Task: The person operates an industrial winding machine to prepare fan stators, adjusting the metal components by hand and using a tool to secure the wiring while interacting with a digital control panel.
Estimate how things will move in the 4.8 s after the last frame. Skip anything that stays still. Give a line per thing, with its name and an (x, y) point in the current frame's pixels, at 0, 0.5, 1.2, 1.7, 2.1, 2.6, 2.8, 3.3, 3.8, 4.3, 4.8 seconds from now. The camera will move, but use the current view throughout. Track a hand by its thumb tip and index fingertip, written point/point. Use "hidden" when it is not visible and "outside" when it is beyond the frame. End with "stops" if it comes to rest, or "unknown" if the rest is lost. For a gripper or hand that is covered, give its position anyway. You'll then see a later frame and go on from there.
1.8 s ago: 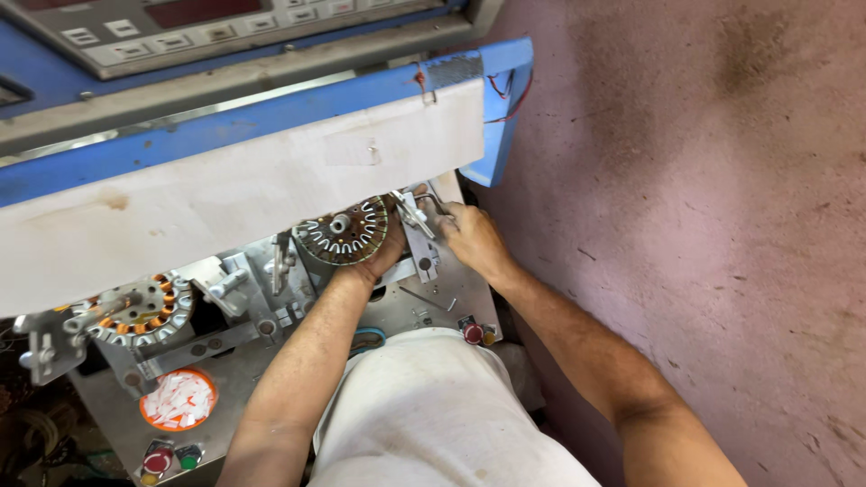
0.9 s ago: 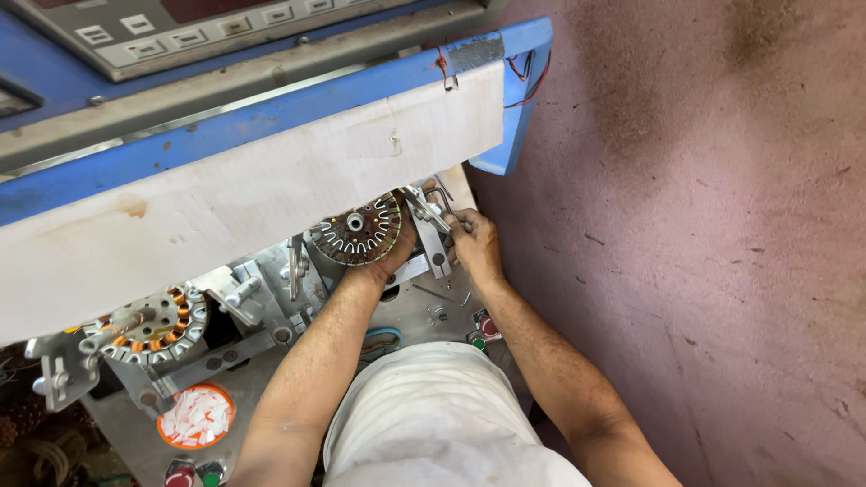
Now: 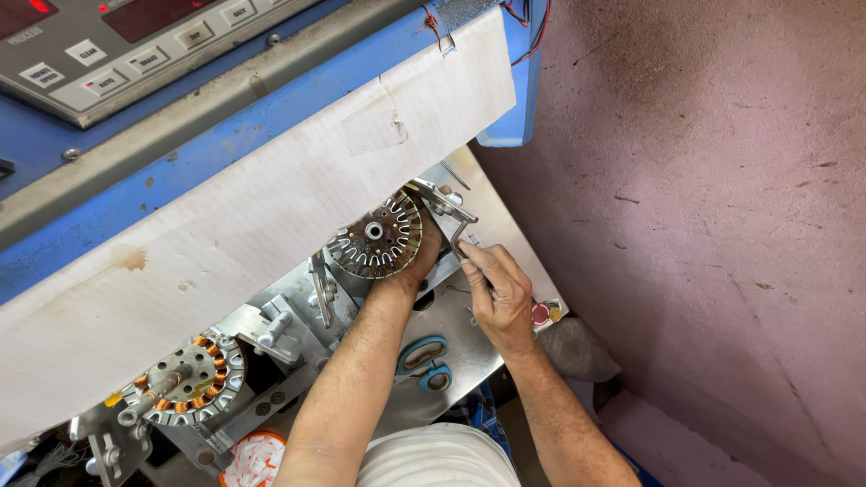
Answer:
large dark hex key: (456, 242) (442, 233) (440, 234) (440, 241) (438, 234) (427, 254) (438, 241) (434, 228) stops
right hand: (462, 262)/(462, 244) (449, 254)/(448, 234) (446, 253)/(443, 233) (444, 258)/(445, 241) (470, 274)/(455, 227) (464, 287)/(447, 247) (465, 273)/(448, 241) (458, 255)/(440, 230) (449, 248)/(440, 226) (453, 260)/(451, 226) (453, 263)/(452, 229)

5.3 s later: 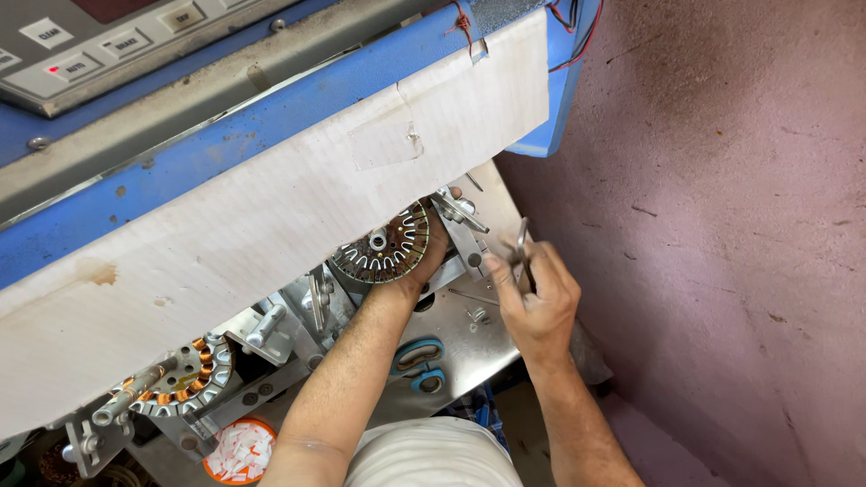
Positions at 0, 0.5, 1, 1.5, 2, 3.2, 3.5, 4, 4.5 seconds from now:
large dark hex key: (522, 248) (476, 224) (477, 224) (478, 226) (475, 225) (512, 240) (456, 258) (439, 247) (435, 245)
left hand: (403, 194)/(424, 176) (402, 195)/(423, 175) (401, 194)/(424, 177) (401, 191)/(426, 176) (397, 189)/(426, 177) (393, 190)/(418, 176) (389, 189)/(414, 174) (387, 189)/(411, 175) (381, 190)/(405, 175)
right hand: (480, 258)/(495, 239) (463, 227)/(475, 213) (467, 228)/(476, 215) (468, 228)/(476, 214) (467, 228)/(475, 213) (508, 260)/(511, 233) (485, 289)/(468, 257) (472, 288)/(452, 250) (458, 280)/(453, 250)

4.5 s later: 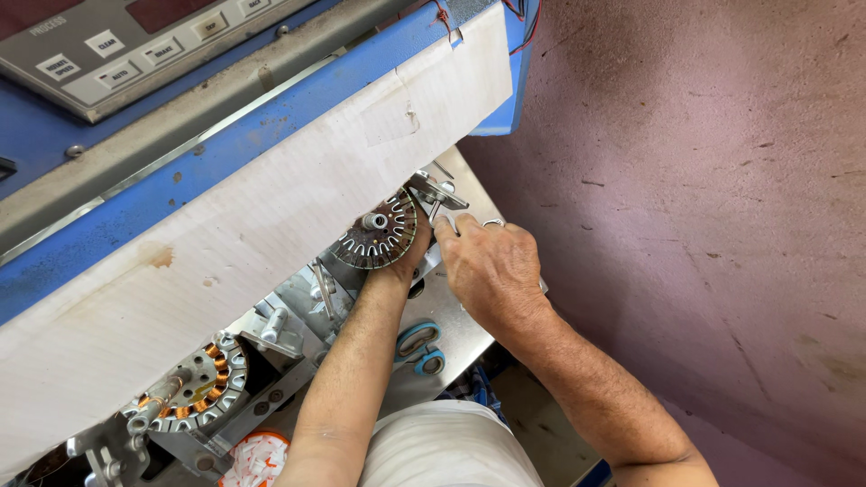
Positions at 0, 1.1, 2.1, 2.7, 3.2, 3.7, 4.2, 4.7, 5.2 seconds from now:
large dark hex key: (432, 218) (436, 227) (423, 220) (425, 211) (448, 244) (450, 171) (452, 172) (462, 171) (476, 157)
left hand: (368, 183)/(389, 166) (373, 181)/(393, 166) (369, 181)/(388, 166) (371, 181)/(390, 167) (376, 187)/(394, 175) (380, 174)/(406, 157) (380, 183)/(401, 164) (377, 185)/(402, 163) (378, 190)/(395, 169)
right hand: (457, 245)/(448, 220) (457, 247)/(444, 227) (443, 245)/(438, 223) (439, 233)/(430, 213) (457, 254)/(455, 240) (458, 177)/(447, 168) (454, 177)/(444, 169) (459, 175)/(449, 170) (492, 179)/(483, 155)

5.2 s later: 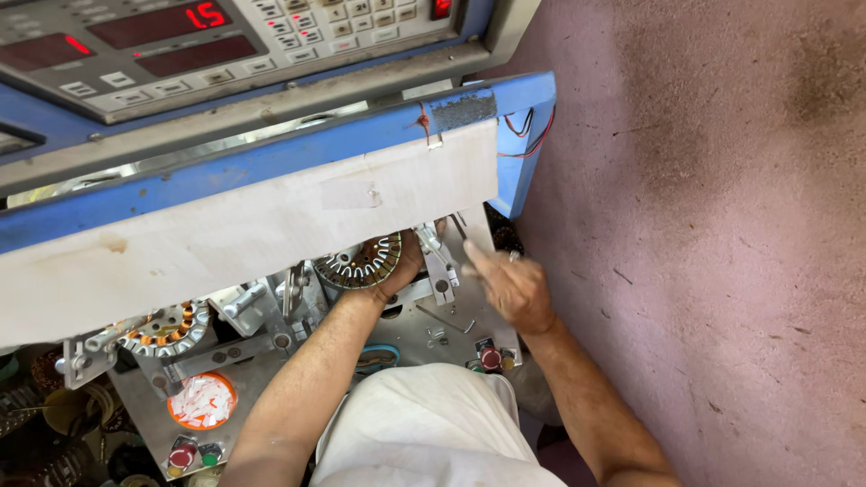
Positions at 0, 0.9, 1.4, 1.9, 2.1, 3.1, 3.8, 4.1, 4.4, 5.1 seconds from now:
large dark hex key: (461, 231) (469, 211) (459, 195) (465, 198) (462, 200) (449, 209) (441, 280) (444, 301) stops
left hand: (379, 212)/(400, 200) (383, 220)/(392, 216) (394, 228)/(399, 222) (407, 247)/(412, 240) (404, 246)/(409, 240) (368, 334)/(379, 306) (310, 428)/(323, 403) (302, 435)/(314, 405) (298, 442)/(311, 409) (354, 427)/(367, 389)
right hand: (470, 257)/(466, 234) (452, 209)/(466, 189) (445, 199)/(458, 183) (448, 195)/(451, 191) (449, 193)/(452, 186) (438, 218)/(446, 193) (440, 276)/(445, 259) (431, 246)/(425, 229) (392, 188)/(388, 187) (446, 307)/(442, 301)

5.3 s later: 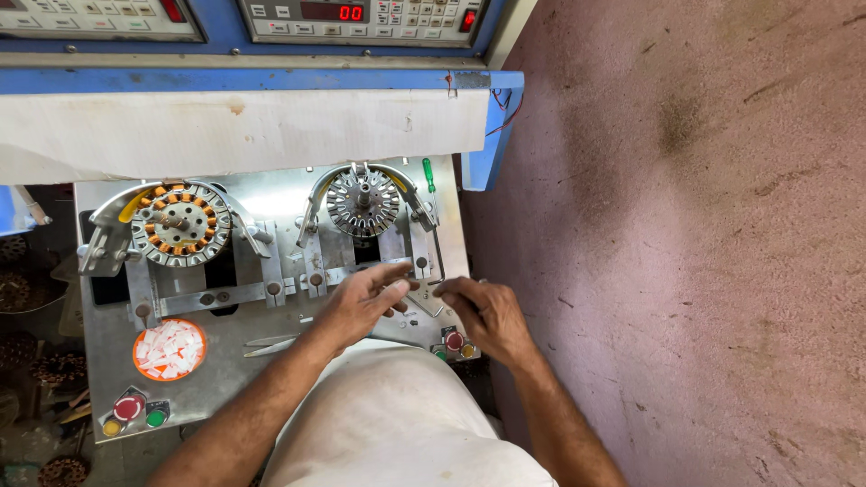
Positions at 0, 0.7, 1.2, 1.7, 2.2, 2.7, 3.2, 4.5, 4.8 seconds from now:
thin copper wire: hidden (455, 306) (502, 365) (434, 304) (481, 383) (461, 336) (444, 293) (435, 257) (431, 264)
left hand: (402, 284)/(407, 266) (438, 341)/(446, 346) (351, 416)/(366, 420) outside (433, 264)/(440, 277) (454, 333)/(462, 332) (475, 437)/(480, 432) (431, 259)/(423, 248) (424, 269)/(427, 256)
right hand: (447, 295)/(442, 292) (462, 296)/(459, 290) (531, 348)/(529, 347) (440, 241)/(424, 232) (502, 411)/(487, 411) (510, 375)/(496, 349) (441, 228)/(430, 221) (448, 264)/(441, 260) (448, 270)/(440, 265)

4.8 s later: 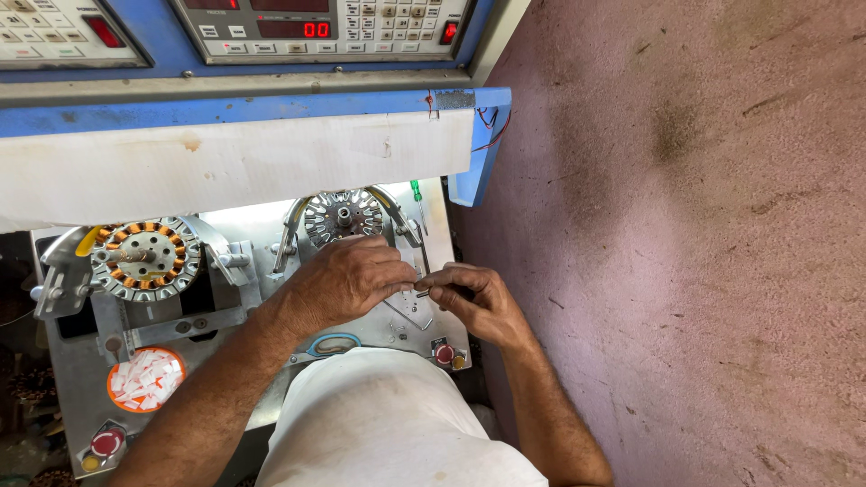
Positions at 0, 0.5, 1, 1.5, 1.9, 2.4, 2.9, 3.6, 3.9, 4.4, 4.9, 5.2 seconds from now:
thin copper wire: (414, 288) (413, 300) (414, 308) (414, 293) (412, 299) (387, 356) (357, 375) (349, 421) (346, 423) (338, 412) (305, 414) hidden
left hand: (406, 296)/(409, 281) (403, 305)/(412, 291) (394, 272)/(396, 261) (395, 263)/(396, 246) (394, 247)/(394, 220) (396, 384)/(406, 356) (332, 387)/(351, 369) (312, 469)/(339, 459) outside/(337, 474) (311, 467)/(321, 451) (280, 432)/(302, 407) (276, 461)/(294, 436)
right hand: (433, 292)/(425, 286) (433, 313)/(425, 313) (444, 328)/(435, 323) (442, 326)/(449, 310) (435, 334)/(443, 331) (401, 373)/(393, 358) (371, 387)/(375, 379) (360, 405)/(355, 403) (356, 391)/(353, 390) (348, 387)/(347, 381) (336, 401)/(343, 405) (308, 411)/(311, 405)

